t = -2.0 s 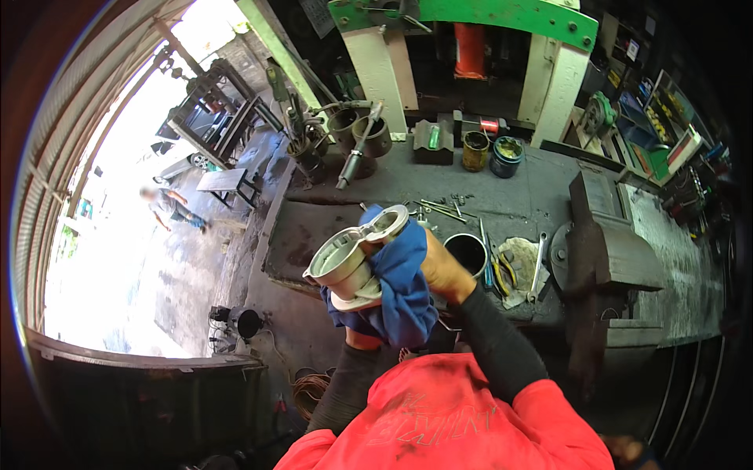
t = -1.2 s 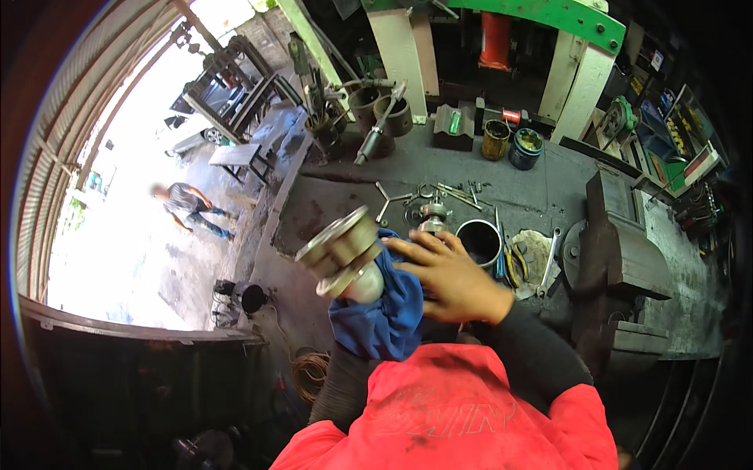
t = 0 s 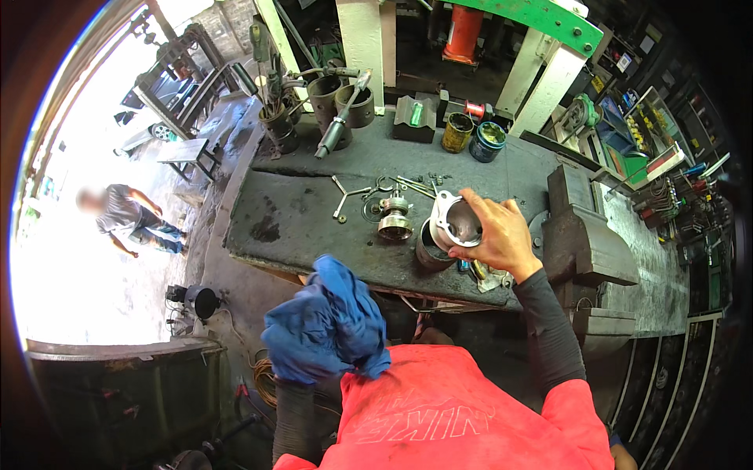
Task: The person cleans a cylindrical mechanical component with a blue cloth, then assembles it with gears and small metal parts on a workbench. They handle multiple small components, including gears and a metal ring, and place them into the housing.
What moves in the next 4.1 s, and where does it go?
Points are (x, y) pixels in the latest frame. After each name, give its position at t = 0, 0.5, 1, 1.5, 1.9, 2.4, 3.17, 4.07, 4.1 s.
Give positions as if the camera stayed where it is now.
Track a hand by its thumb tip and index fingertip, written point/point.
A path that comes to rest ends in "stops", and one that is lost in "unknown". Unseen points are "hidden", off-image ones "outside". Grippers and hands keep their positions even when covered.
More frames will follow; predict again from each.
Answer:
blue cloth: (327, 323) (312, 316) (272, 347) (316, 329) (319, 310) (357, 292) (362, 247) (378, 276) (381, 276)
cylindrical pinion drive assembly: (395, 216) (395, 216) (395, 216) (400, 228) (410, 215) (411, 199) (411, 226) (358, 226) (358, 226)
left hand: (335, 328)/(332, 308) (348, 289)/(340, 274) (257, 316)/(248, 305) (289, 317)/(283, 310) (315, 289)/(309, 281) (362, 264)/(354, 254) (406, 229)/(392, 202) (431, 177)/(432, 155) (436, 178)/(438, 156)
right hand: (448, 254)/(462, 187) (354, 221)/(320, 223) (353, 250)/(336, 234) (402, 219)/(392, 218) (435, 205)/(423, 199) (440, 188)/(429, 177) (431, 247)/(422, 220) (358, 256)/(365, 240) (354, 256)/(363, 243)

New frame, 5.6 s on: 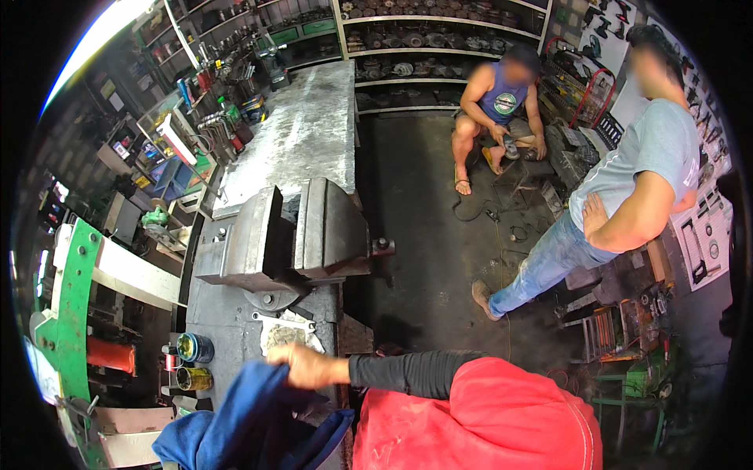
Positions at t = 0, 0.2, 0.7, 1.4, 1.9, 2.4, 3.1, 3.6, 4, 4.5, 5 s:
blue cloth: (249, 423) (245, 409) (241, 446) (238, 444) (236, 441) (232, 436) (255, 435) (261, 449) (255, 434) (256, 461) (269, 421)
cylindrical pinion drive assembly: hidden hidden hidden hidden hidden hidden (240, 425) (249, 434) (258, 411) (259, 437) (260, 440)
left hand: (233, 377)/(213, 368) (232, 379)/(212, 370) (225, 400)/(204, 392) (227, 416)/(205, 409) (229, 425)/(208, 419) (224, 407)/(201, 405) (256, 425)/(233, 418) (255, 431)/(240, 431) (264, 413)/(257, 403) (242, 439)/(236, 442) (257, 448)/(251, 446)
right hand: (271, 383)/(270, 375) outside/(178, 434) (223, 445)/(192, 419) (209, 435)/(168, 424) (274, 462)/(198, 427) (228, 440)/(190, 398) (289, 425)/(251, 441) (213, 363)/(211, 362) (286, 438)/(247, 415) (275, 431)/(247, 425) (279, 426)/(249, 425)

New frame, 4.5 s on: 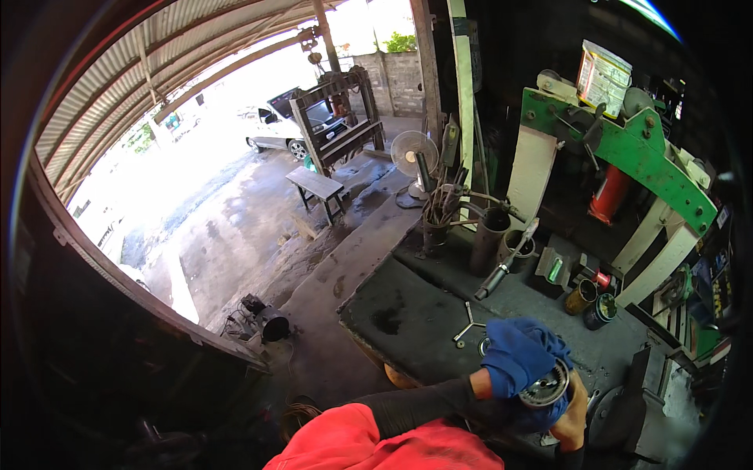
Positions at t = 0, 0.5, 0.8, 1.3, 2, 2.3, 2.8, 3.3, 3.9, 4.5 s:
blue cloth: (521, 356) (548, 400) (549, 391) (545, 377) (538, 405) (573, 392) (550, 400) (566, 381) (533, 394) (525, 373)
cylindrical pinion drive assembly: (544, 383) (535, 374) (524, 390) (523, 397) (524, 375) (523, 364) (531, 369) (533, 370) (523, 377) (530, 402)
left hand: (557, 374)/(553, 359) (527, 361)/(529, 352) (521, 365)/(521, 364) (529, 362)/(533, 358) (535, 363)/(543, 359) (534, 372)/(534, 352) (547, 380)/(551, 361) (545, 367)/(547, 355) (537, 372)/(542, 364) (549, 349)/(544, 340)
right hand: (539, 401)/(553, 370) (541, 408)/(558, 381) (526, 419)/(542, 387) (545, 387)/(555, 361) (549, 404)/(564, 385) (610, 401)/(611, 380) (555, 400)/(561, 382) (605, 385)/(611, 368) (572, 386)/(579, 370) (532, 406)/(533, 369)

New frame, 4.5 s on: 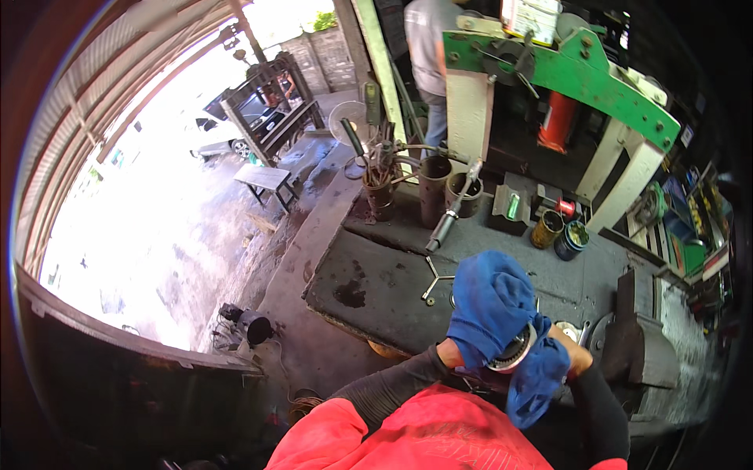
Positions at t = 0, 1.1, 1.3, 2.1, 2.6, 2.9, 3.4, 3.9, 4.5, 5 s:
blue cloth: (500, 320) (486, 319) (475, 335) (396, 329) (362, 326) (418, 356) (410, 339) (422, 320) (470, 320) (395, 367)
cylindrical pinion drive assembly: (513, 349) (512, 325) (503, 317) (426, 332) (448, 321) (448, 313) (454, 316) (470, 334) (511, 326) (586, 278)
left hand: (518, 290)/(511, 281) (503, 282)/(500, 281) (498, 308)/(500, 297) (412, 296)/(418, 290) (364, 309)/(355, 286) (457, 340)/(451, 311) (461, 346)/(447, 304) (464, 328)/(459, 306) (507, 333)/(503, 314) (449, 356)/(441, 353)
right hand: (517, 353)/(510, 313) (514, 361)/(524, 320) (528, 356)/(542, 328) (490, 398)/(482, 322) (434, 361)/(452, 277) (440, 349)/(449, 278) (436, 353)/(456, 276) (457, 367)/(467, 294) (522, 337)/(509, 288) (582, 267)/(592, 259)

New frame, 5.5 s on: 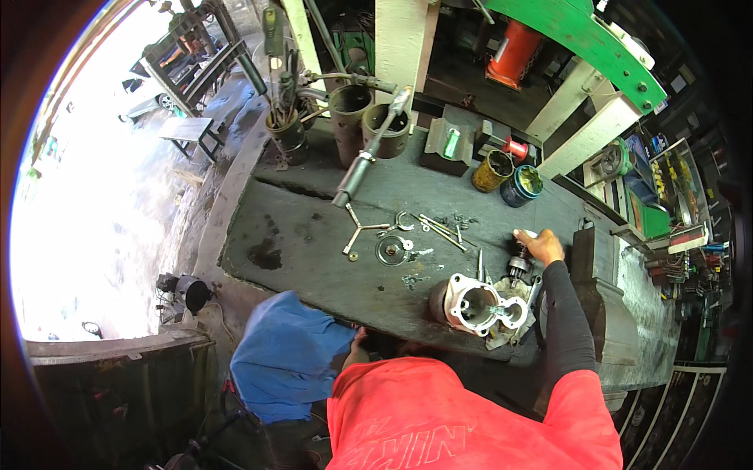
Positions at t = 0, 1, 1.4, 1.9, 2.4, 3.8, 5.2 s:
blue cloth: (286, 358) (326, 316) (321, 320) (318, 303) (310, 279) (315, 259) (316, 266)
cylindrical pinion drive assembly: (522, 255) (503, 245) stops
small planet gear: (353, 256) (353, 256) (338, 283) hidden hidden hidden hidden
small planet gear: (407, 280) (324, 310) hidden hidden hidden hidden hidden
small planet gear: (415, 277) (333, 301) hidden hidden hidden hidden hidden
left hand: (320, 348)/(312, 348) (343, 306)/(339, 297) (335, 303)/(329, 303) (316, 295)/(311, 278) (317, 271)/(320, 255) (271, 235)/(266, 226) (335, 289)/(327, 269)
right hand: (516, 234)/(540, 241) (359, 277)/(365, 259) (335, 292)/(342, 279) (342, 297)/(332, 286) (300, 282)/(301, 268) (571, 297)/(565, 296) (449, 243)/(445, 237)

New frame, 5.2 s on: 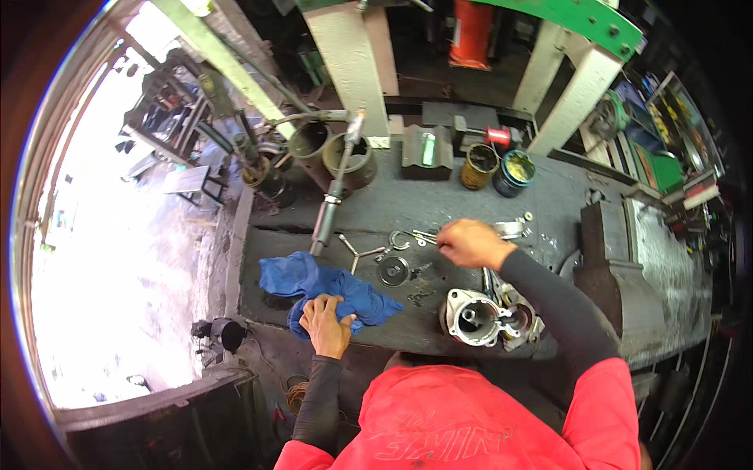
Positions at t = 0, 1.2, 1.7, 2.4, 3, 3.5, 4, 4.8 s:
blue cloth: (327, 294) (323, 342) (323, 336) (323, 319) (326, 305) (330, 322) (321, 324) (322, 326)
forked metal ring: (400, 240) hidden hidden hidden hidden (348, 306) (338, 310) hidden
left hand: (346, 315)/(334, 297) (303, 327)/(309, 327) (294, 342)/(288, 336) (308, 332)/(291, 326) (324, 323)/(301, 303) (321, 347)/(295, 325) (331, 341)/(302, 315) (320, 336)/(303, 322)
right hand: (447, 249)/(443, 244) (344, 332)/(320, 327) (353, 339)/(340, 327) (302, 288)/(302, 292) (321, 274)/(307, 261) (333, 291)/(324, 277) (323, 295)/(316, 286) (327, 312)/(316, 285)

